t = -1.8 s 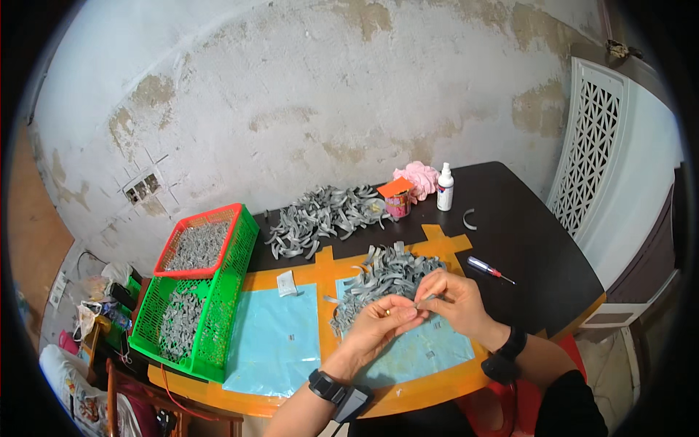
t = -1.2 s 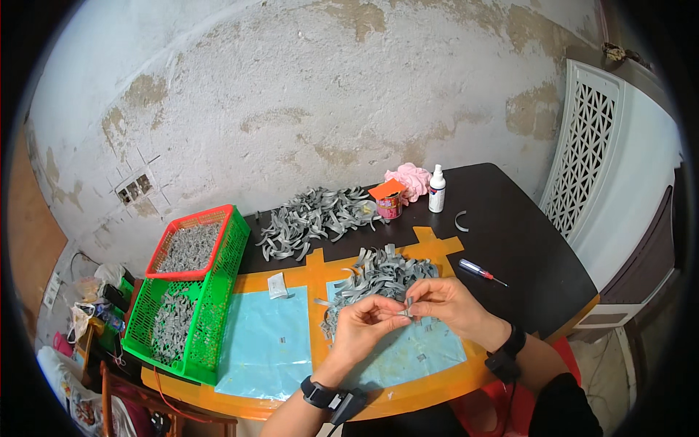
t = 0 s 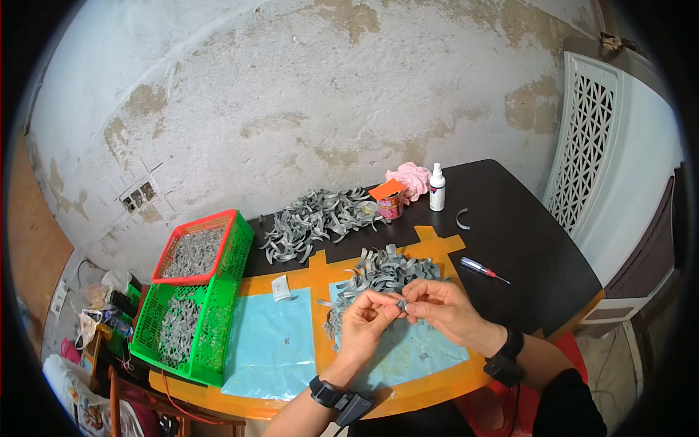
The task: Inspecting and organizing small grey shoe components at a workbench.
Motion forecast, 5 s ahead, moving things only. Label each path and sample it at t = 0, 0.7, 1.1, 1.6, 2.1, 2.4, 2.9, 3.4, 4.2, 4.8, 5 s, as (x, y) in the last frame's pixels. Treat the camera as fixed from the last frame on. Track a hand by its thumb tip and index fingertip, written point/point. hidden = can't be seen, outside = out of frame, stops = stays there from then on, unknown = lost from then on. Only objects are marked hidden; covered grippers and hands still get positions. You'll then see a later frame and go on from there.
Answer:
grey strap with small buckle: (402, 307) (402, 307) (405, 311) (403, 310) (405, 311) (407, 315) (407, 317) (403, 317) (408, 320) (407, 316) (404, 315)
left hand: (398, 307)/(394, 305) (401, 313)/(393, 308) (404, 318)/(398, 313) (403, 317)/(397, 312) (403, 316)/(400, 311) (406, 320)/(400, 315) (404, 322)/(403, 316) (404, 323)/(400, 316) (409, 326)/(401, 317) (408, 323)/(393, 317) (406, 321)/(389, 315)

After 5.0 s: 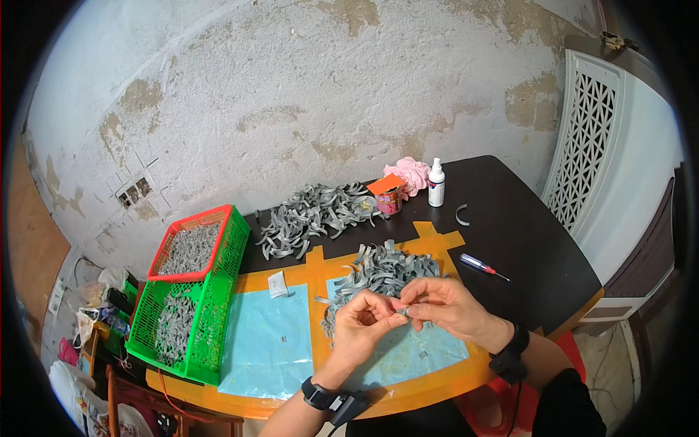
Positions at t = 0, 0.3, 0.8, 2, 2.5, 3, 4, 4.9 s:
left hand: (405, 319)/(387, 313) (406, 319)/(387, 314) (405, 319)/(392, 307) (401, 314)/(391, 306) (401, 316)/(391, 307) (401, 317)/(390, 307) (405, 319)/(403, 304) (406, 316)/(402, 307)
right hand: (414, 312)/(407, 306) (413, 311)/(404, 305) (411, 313)/(410, 308) (415, 307)/(412, 302) (416, 307)/(413, 303) (411, 310)/(411, 300) (412, 308)/(410, 293) (414, 308)/(421, 297)

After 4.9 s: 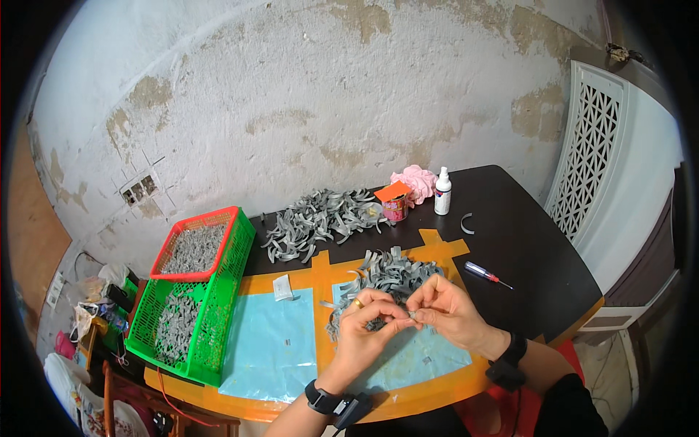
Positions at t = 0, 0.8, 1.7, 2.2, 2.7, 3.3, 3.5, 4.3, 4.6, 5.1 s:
grey strap with small buckle: (413, 317) (414, 321) (411, 318) (420, 328) (228, 323) hidden hidden hidden hidden hidden
small metal buckle: hidden hidden hidden hidden hidden hidden hidden (382, 338) (388, 322) (397, 319)
left hand: (412, 322)/(408, 312) (411, 327)/(407, 321) (410, 321)/(407, 317) (418, 329)/(410, 328) (223, 315)/(222, 318) (292, 328)/(291, 312) (378, 320)/(377, 308) (379, 338)/(379, 328) (386, 326)/(387, 322) (394, 318)/(397, 311)
right hand: (420, 313)/(428, 303) (420, 317)/(416, 312) (418, 317)/(416, 316) (422, 326)/(424, 323) (417, 310)/(416, 307) (421, 318)/(414, 319) (416, 322)/(414, 323) (415, 312)/(410, 303) (416, 315)/(409, 306) (411, 319)/(405, 314)

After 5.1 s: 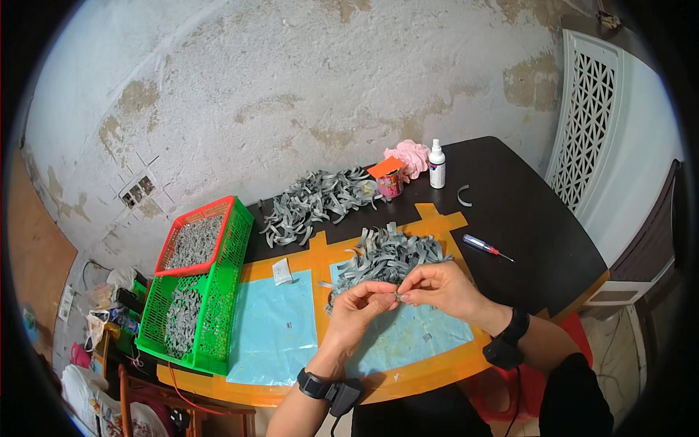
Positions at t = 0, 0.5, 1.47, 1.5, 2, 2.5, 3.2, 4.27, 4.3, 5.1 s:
left hand: (392, 296)/(394, 288) (397, 304)/(398, 287) (403, 312)/(401, 296) (403, 312)/(401, 296) (407, 314)/(407, 296) (396, 305)/(394, 293) (397, 308)/(391, 300) (398, 304)/(388, 300) (398, 305)/(387, 300) (387, 297)/(373, 296)
right hand: (409, 296)/(403, 291) (409, 299)/(403, 295) (412, 300)/(405, 282) (412, 301)/(404, 281) (411, 308)/(402, 281) (412, 298)/(402, 289) (418, 306)/(414, 304) (410, 303)/(406, 301) (410, 303)/(406, 302) (414, 302)/(415, 295)

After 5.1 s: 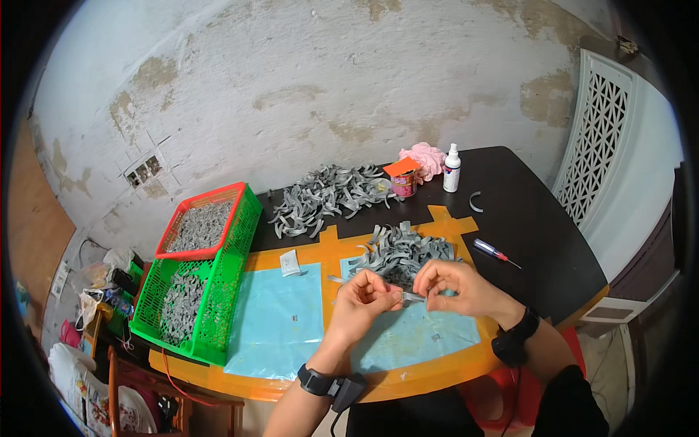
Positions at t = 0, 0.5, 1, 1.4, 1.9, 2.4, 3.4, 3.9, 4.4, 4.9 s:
small metal buckle: (403, 296) (421, 303) (415, 296) (418, 299) (418, 302) (419, 308) (414, 301) (412, 305) stops
left hand: (400, 295)/(386, 293) (418, 311)/(419, 302) (412, 303)/(409, 294) (417, 308)/(414, 294) (408, 310)/(407, 303) (410, 313)/(409, 308) (409, 309)/(405, 299) (412, 310)/(408, 300) (415, 310)/(414, 297) (415, 314)/(415, 301)
right hand: (427, 301)/(428, 294) (423, 305)/(429, 293) (425, 299)/(417, 287) (428, 298)/(428, 290) (430, 300)/(428, 296) (431, 299)/(434, 295) (428, 298)/(424, 287) (422, 303)/(417, 283) (425, 303)/(419, 283) (426, 307)/(421, 288)

